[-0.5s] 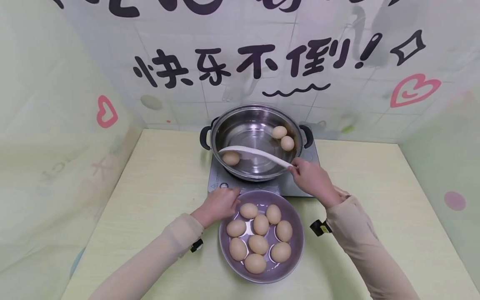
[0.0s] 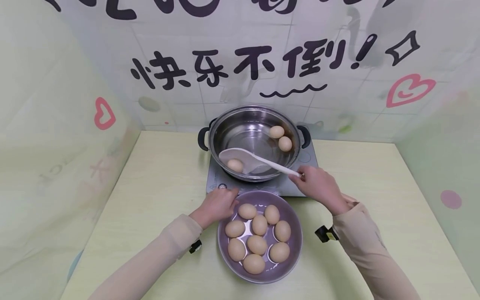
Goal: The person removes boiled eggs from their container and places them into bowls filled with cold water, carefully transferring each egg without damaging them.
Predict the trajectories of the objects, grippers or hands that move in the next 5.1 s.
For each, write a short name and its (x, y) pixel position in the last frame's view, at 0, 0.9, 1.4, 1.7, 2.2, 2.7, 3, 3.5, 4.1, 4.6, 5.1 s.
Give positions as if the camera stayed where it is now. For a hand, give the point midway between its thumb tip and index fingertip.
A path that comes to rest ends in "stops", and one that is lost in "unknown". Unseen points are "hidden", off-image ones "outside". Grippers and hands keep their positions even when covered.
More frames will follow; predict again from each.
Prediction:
white slotted spoon: (267, 163) (276, 165) (278, 165) (287, 168) (306, 200) (313, 217) (312, 215) (314, 208) (313, 139) (312, 136) (313, 142)
brown egg: (235, 165) (247, 166) (248, 164) (255, 167) (272, 200) (276, 219) (268, 237) stops
right hand: (288, 179) (297, 181) (299, 180) (310, 186) (332, 221) (335, 238) (335, 235) (339, 230) (335, 157) (325, 146) (325, 150)

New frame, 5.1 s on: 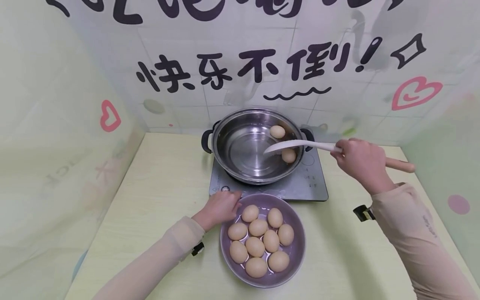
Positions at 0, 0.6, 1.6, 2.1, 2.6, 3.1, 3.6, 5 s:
white slotted spoon: (317, 145) (314, 153) (286, 168) (285, 167) (292, 169) (305, 199) (305, 202) (305, 130)
brown egg: (289, 155) (281, 166) (254, 171) (252, 170) (258, 169) (270, 201) (275, 235) (286, 249)
right hand: (329, 153) (327, 162) (304, 179) (305, 180) (315, 185) (330, 216) (326, 220) (318, 146)

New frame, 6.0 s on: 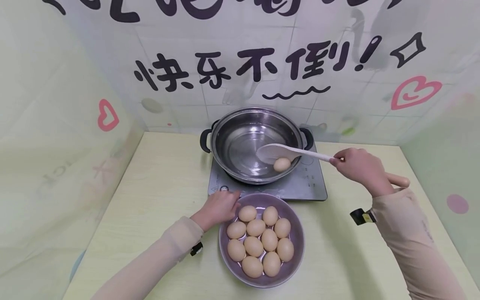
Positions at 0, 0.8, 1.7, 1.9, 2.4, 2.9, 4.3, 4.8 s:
white slotted spoon: (310, 153) (293, 166) (290, 164) (298, 166) (312, 184) (307, 182) (351, 175) (339, 177)
brown egg: (282, 164) (254, 172) (250, 163) (255, 163) (269, 185) (266, 227) (262, 237) (262, 237)
right hand: (325, 163) (314, 176) (311, 177) (320, 181) (334, 200) (333, 201) (348, 197) (334, 195)

